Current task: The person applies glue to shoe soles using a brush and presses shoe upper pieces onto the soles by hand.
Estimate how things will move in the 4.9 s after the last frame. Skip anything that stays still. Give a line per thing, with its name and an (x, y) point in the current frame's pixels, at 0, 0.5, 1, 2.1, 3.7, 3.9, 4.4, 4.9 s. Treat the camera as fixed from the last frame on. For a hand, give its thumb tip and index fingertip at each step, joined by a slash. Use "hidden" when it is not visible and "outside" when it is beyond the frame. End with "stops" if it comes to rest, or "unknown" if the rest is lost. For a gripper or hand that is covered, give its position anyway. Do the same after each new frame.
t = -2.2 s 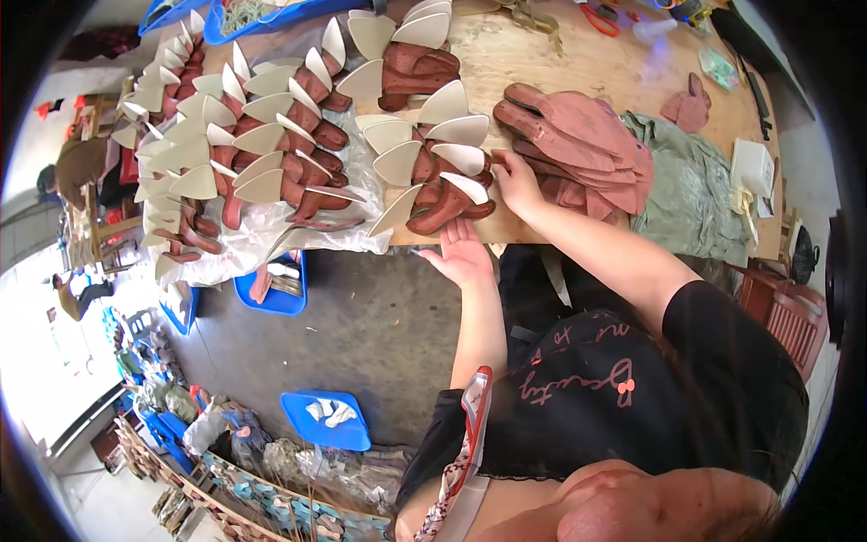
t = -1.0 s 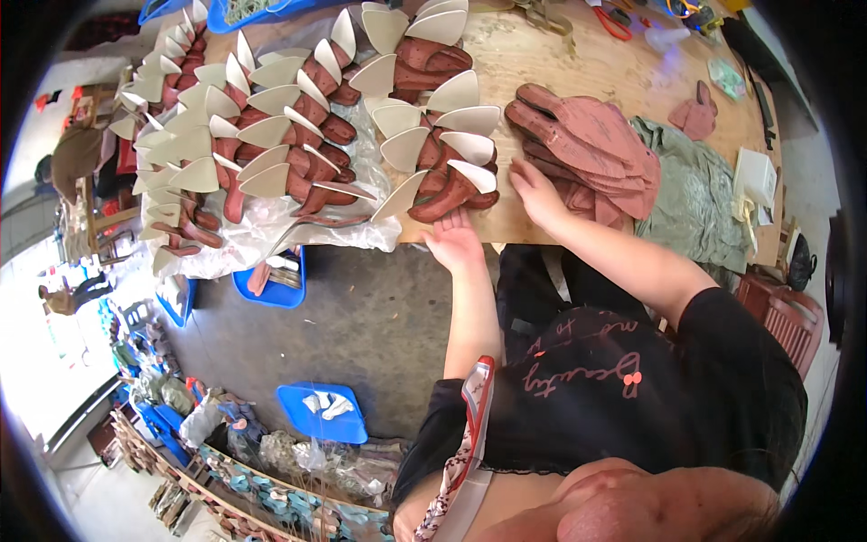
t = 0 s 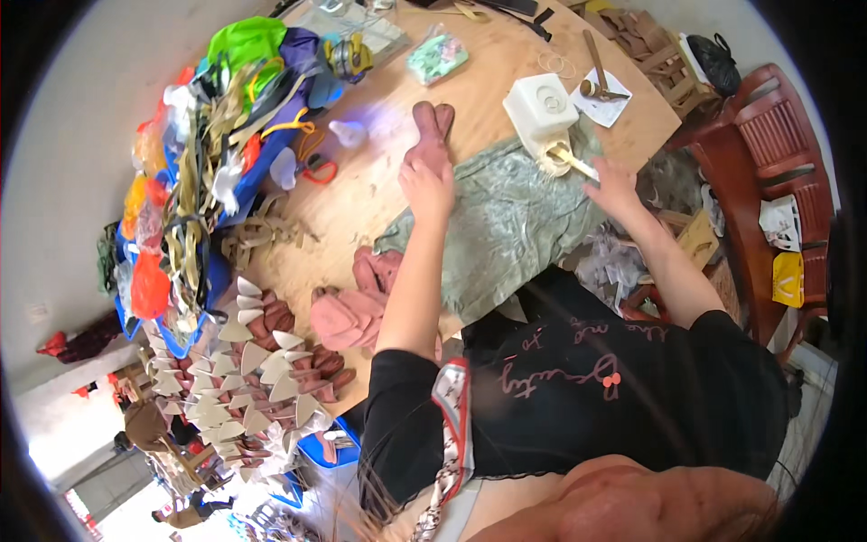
glue brush: (578, 165) (573, 161) (571, 156) (581, 164) (603, 159) (601, 165) (624, 147) (598, 148)
red-brown shoe sole with cream toe: (427, 138) (413, 137) (380, 169) (454, 215) (505, 189) (482, 194) (488, 184) (476, 189)
left hand: (446, 166)/(422, 160) (433, 149)/(411, 153) (400, 178)/(379, 163) (477, 215)/(441, 197) (485, 171)/(477, 161) (450, 182)/(451, 169) (446, 179)/(455, 160) (444, 184)/(445, 170)
right hand: (588, 187)/(596, 161) (583, 179)/(587, 176) (580, 166)/(590, 171) (590, 179)/(600, 186) (623, 179)/(622, 177) (624, 185)/(623, 183) (641, 168)/(637, 162) (617, 165)/(615, 159)

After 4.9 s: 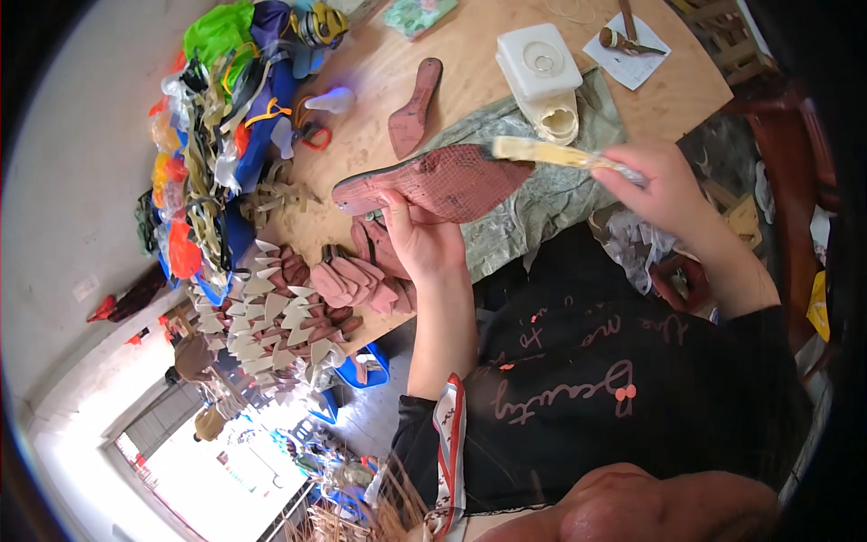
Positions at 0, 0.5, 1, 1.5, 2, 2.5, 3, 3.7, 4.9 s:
glue brush: (562, 156) (544, 200) (556, 181) (565, 173) (565, 161) (599, 100) (564, 118) (554, 127) (500, 157)
red-brown shoe sole with cream toe: (436, 182) (435, 163) (442, 170) (434, 168) (433, 166) (412, 174) (493, 150) (457, 165) (474, 154)
left hand: (384, 194)/(389, 174) (389, 182)/(400, 168) (389, 186)/(399, 173) (373, 192)/(389, 165) (376, 190)/(390, 164) (376, 198)/(382, 177) (517, 180)/(520, 164) (492, 191)/(493, 174) (500, 198)/(502, 180)
right hand: (599, 173)/(601, 160) (587, 207)/(592, 192) (601, 192)/(605, 178) (609, 179)/(611, 165) (603, 171)/(602, 160) (625, 126)/(625, 128) (549, 203)/(553, 175) (595, 158)/(595, 157) (556, 142)/(581, 140)

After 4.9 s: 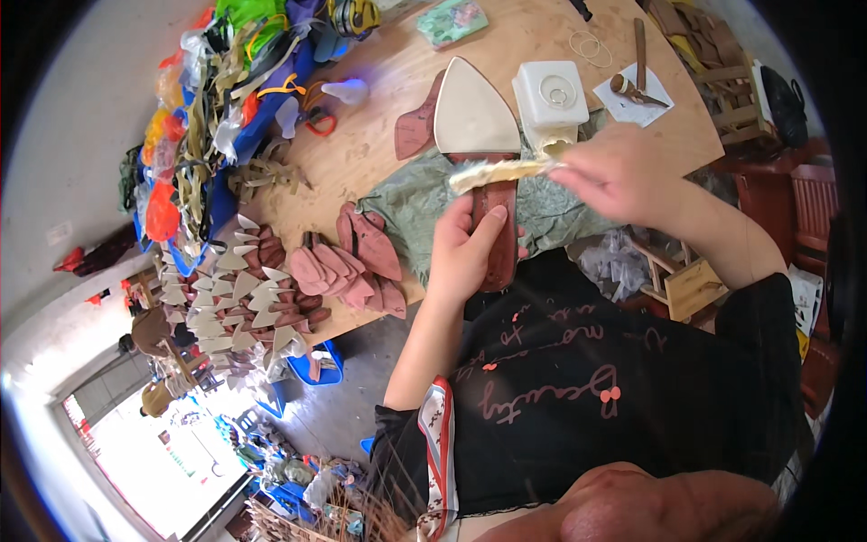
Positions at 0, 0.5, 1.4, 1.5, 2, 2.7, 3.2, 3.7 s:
glue brush: (512, 169) (507, 148) (459, 158) (459, 87) (376, 136) (400, 209) (392, 211) (402, 212)
red-brown shoe sole with cream toe: (488, 163) (488, 165) (446, 194) (426, 212) (334, 308) (295, 344) (314, 322) (315, 321)
left hand: (502, 207)/(504, 192) (503, 206)/(509, 192) (464, 228)/(470, 216) (445, 243)/(454, 229) (357, 322)/(365, 309) (305, 343)/(304, 336) (323, 319)/(327, 317) (323, 322)/(328, 326)
right hand: (565, 165)/(585, 168) (557, 138)/(583, 137) (512, 162)/(529, 153) (500, 117)/(525, 120) (410, 176)/(421, 160) (427, 239)/(441, 231) (421, 242)/(435, 235) (431, 242)/(444, 237)

